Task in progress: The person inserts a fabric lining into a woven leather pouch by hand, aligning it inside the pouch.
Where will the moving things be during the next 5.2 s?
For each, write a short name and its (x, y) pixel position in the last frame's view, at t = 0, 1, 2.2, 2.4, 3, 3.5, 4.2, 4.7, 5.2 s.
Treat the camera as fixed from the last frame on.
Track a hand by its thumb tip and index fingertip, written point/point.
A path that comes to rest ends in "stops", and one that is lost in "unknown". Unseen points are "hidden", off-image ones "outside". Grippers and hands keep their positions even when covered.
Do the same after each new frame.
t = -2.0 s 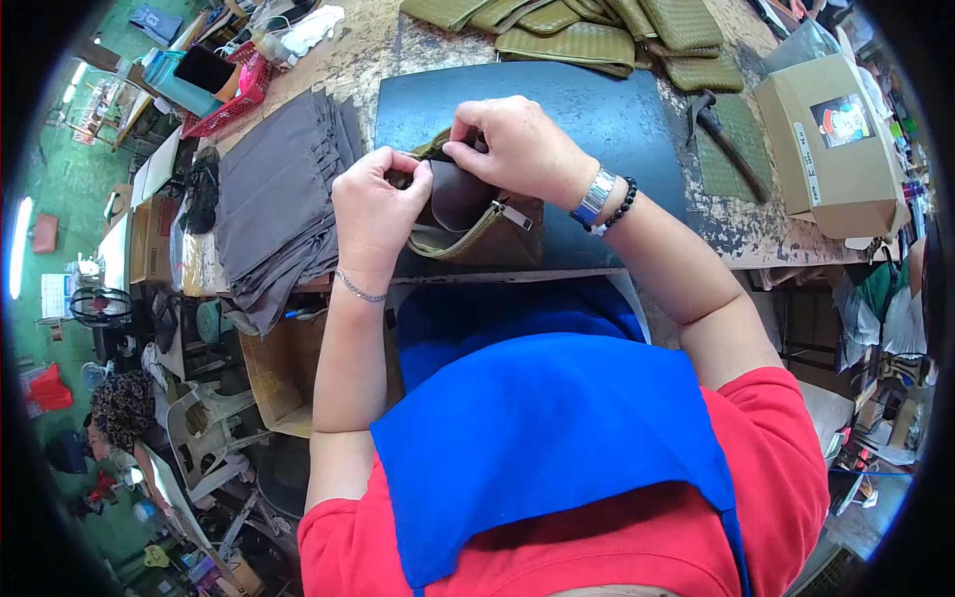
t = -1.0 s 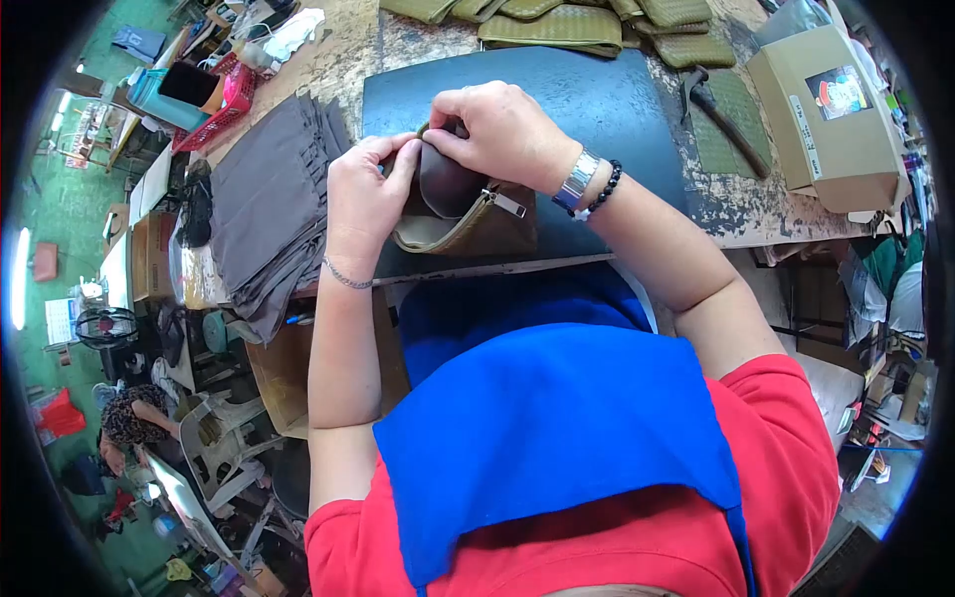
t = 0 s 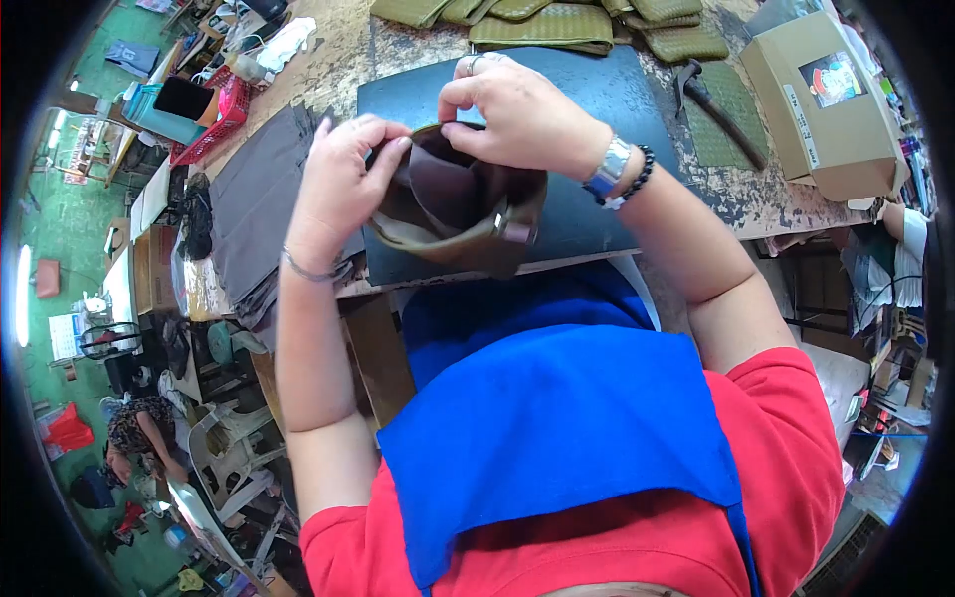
olive woven leather pouch with brown lining: (458, 204) (429, 191) (415, 177) (415, 179) (407, 179) (406, 181) (408, 182) (416, 197) (416, 199)
left hand: (402, 142)/(400, 136) (392, 165)/(388, 161) (393, 135)/(385, 134) (393, 148)/(385, 149) (388, 147)/(384, 152) (388, 141)/(386, 144) (391, 144)/(389, 143) (365, 166)/(362, 164) (362, 158)/(359, 160)
right hand: (451, 126)/(456, 116) (446, 109)/(442, 99) (459, 138)/(466, 130) (471, 140)/(477, 136) (457, 135)/(467, 130) (444, 138)/(453, 134) (428, 143)/(436, 136) (451, 157)/(458, 153) (434, 156)/(446, 150)

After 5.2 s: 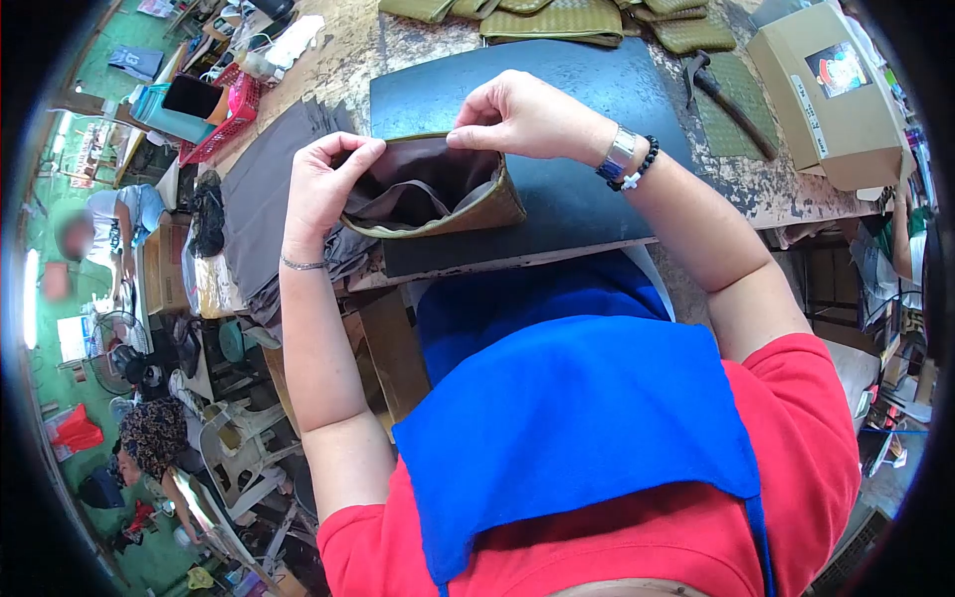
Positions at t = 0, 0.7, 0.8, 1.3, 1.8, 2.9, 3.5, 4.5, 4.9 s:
olive woven leather pouch with brown lining: (433, 188) (435, 190) (435, 191) (433, 195) (433, 208) (432, 191) (434, 190) (428, 198) (429, 212)
left hand: (378, 148)/(375, 151) (385, 147)/(378, 152) (385, 152)/(378, 156) (385, 152)/(368, 158) (404, 154)/(393, 144) (396, 146)/(409, 140) (412, 151)/(408, 149) (388, 147)/(386, 151) (392, 155)/(386, 162)
right hand: (452, 144)/(462, 139) (455, 142)/(467, 140) (456, 144)/(466, 142) (449, 144)/(454, 135) (446, 158)/(448, 141) (452, 138)/(449, 128) (448, 132)/(452, 131) (434, 139)/(441, 138) (417, 152)/(428, 151)

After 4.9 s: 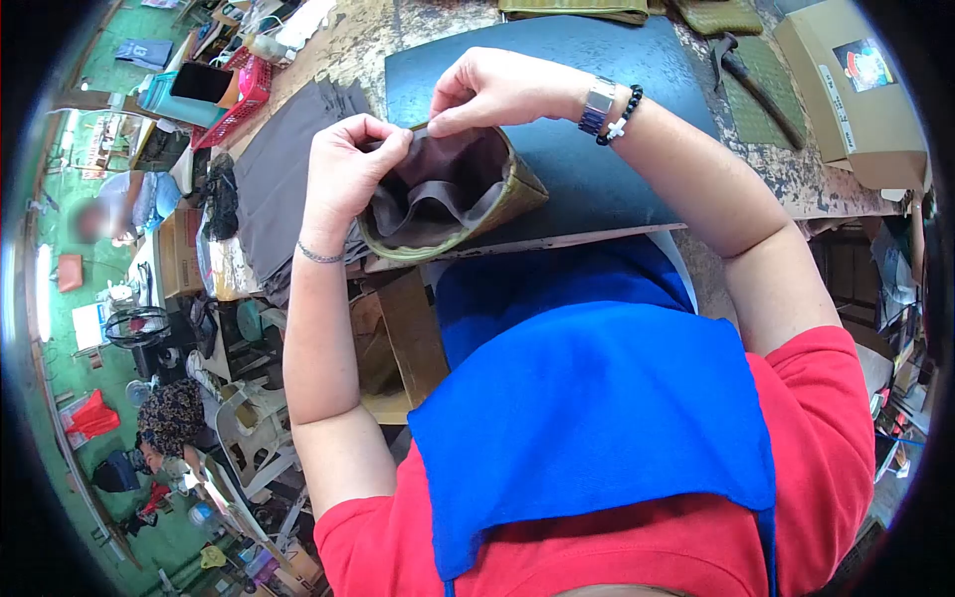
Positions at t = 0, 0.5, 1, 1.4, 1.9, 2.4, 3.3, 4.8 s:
olive woven leather pouch with brown lining: (448, 193) (448, 192) (448, 192) (447, 191) (449, 191) (459, 180) (467, 176) (490, 153)
left hand: (407, 134)/(401, 141) (382, 153)/(379, 148) (382, 154)/(379, 148) (365, 162)/(361, 158) (375, 160)/(371, 156) (386, 148)/(356, 127) (391, 150)/(368, 114) (437, 158)/(423, 111)
right hand: (434, 130)/(446, 129) (432, 134)/(443, 133) (408, 138)/(422, 129) (403, 148)/(416, 138) (393, 153)/(406, 147) (401, 128)/(415, 117) (403, 131)/(404, 122) (492, 145)/(496, 133)

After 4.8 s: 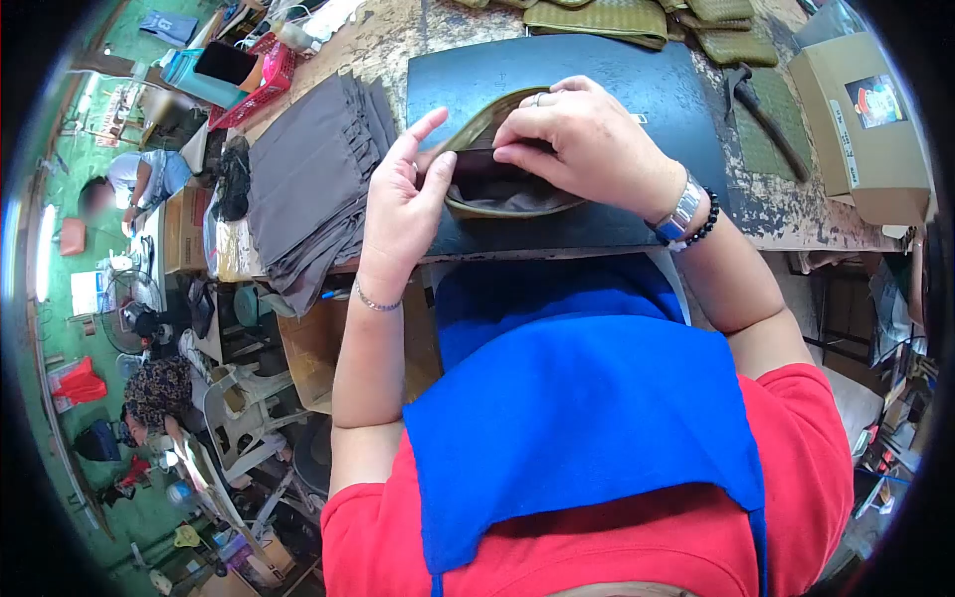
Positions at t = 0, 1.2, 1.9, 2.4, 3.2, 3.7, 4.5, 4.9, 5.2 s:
olive woven leather pouch with brown lining: (504, 161) (510, 164) (525, 161) (533, 164) (529, 163) (492, 142) stops
left hand: (453, 161)/(443, 115) (469, 139)/(468, 88) (485, 138)/(487, 77) (511, 112)/(518, 68) (515, 92)/(533, 76) (443, 104)/(456, 91) (441, 99)/(427, 59) (448, 95)/(440, 55) (454, 78)/(448, 50)
right hand: (507, 154)/(511, 143) (531, 125)/(543, 116) (539, 102)/(547, 95) (571, 110)/(582, 105) (575, 108)/(572, 84) (516, 61)/(482, 62) (469, 72)/(476, 63) (472, 68)/(479, 57) (499, 62)/(491, 23)

